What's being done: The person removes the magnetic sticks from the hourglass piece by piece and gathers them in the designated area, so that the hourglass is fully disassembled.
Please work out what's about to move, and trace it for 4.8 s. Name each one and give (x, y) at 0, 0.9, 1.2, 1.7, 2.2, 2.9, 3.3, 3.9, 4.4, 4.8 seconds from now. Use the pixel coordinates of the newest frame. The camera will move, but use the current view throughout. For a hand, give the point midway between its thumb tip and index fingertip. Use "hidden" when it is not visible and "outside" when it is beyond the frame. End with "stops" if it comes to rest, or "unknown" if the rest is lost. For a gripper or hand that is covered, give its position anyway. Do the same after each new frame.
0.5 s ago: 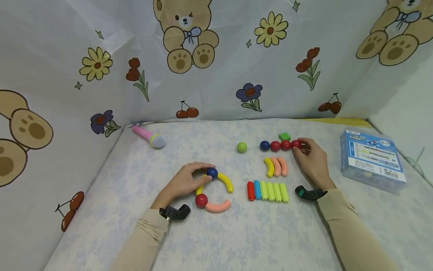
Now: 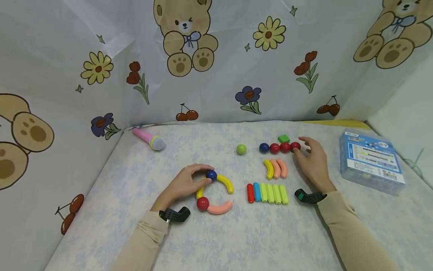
yellow curved magnetic stick: (227, 182) (226, 189) (226, 190) (227, 191) (226, 191) (240, 194) (238, 192) (260, 166) stops
right hand: (301, 143) (227, 195) (226, 197) (229, 198) (227, 199) (236, 197) (237, 197) (258, 167) stops

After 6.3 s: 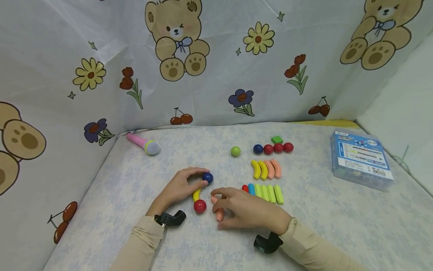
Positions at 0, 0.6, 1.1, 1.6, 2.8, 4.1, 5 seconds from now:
pink curved magnetic stick: (219, 210) (234, 190) (274, 161) (287, 168) stops
red magnetic ball: (200, 206) (200, 206) (200, 206) (200, 206) (206, 210) (224, 197) (297, 139)
right hand: (218, 221) (232, 194) (271, 163) (283, 168) (239, 184) (224, 199) (300, 138)

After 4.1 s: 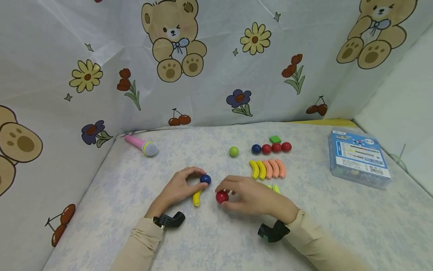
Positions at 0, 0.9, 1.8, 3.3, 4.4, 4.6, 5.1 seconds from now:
red magnetic ball: (222, 197) (295, 139) (296, 147) stops
dark blue magnetic ball: (206, 180) (206, 180) (206, 180) (218, 189) (235, 174) (244, 156) (245, 150)
yellow curved magnetic stick: (197, 196) (195, 196) (196, 196) (202, 192) (211, 185) stops
left hand: (209, 181) (210, 181) (210, 181) (211, 190) (210, 186) stops
right hand: (222, 199) (298, 137) (301, 145) (224, 189) (236, 175) (244, 158) (247, 150)

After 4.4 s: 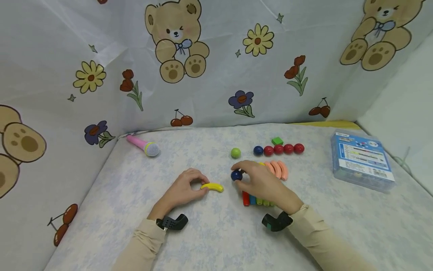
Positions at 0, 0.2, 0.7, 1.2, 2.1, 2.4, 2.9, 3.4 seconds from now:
dark blue magnetic ball: (237, 175) (246, 158) (247, 152) stops
yellow curved magnetic stick: (212, 186) (213, 186) (212, 186) (213, 187) (217, 189) (224, 186) (227, 188) (229, 187)
right hand: (238, 176) (246, 160) (249, 151) (242, 158) (220, 198) (224, 200) (226, 196) (229, 195)

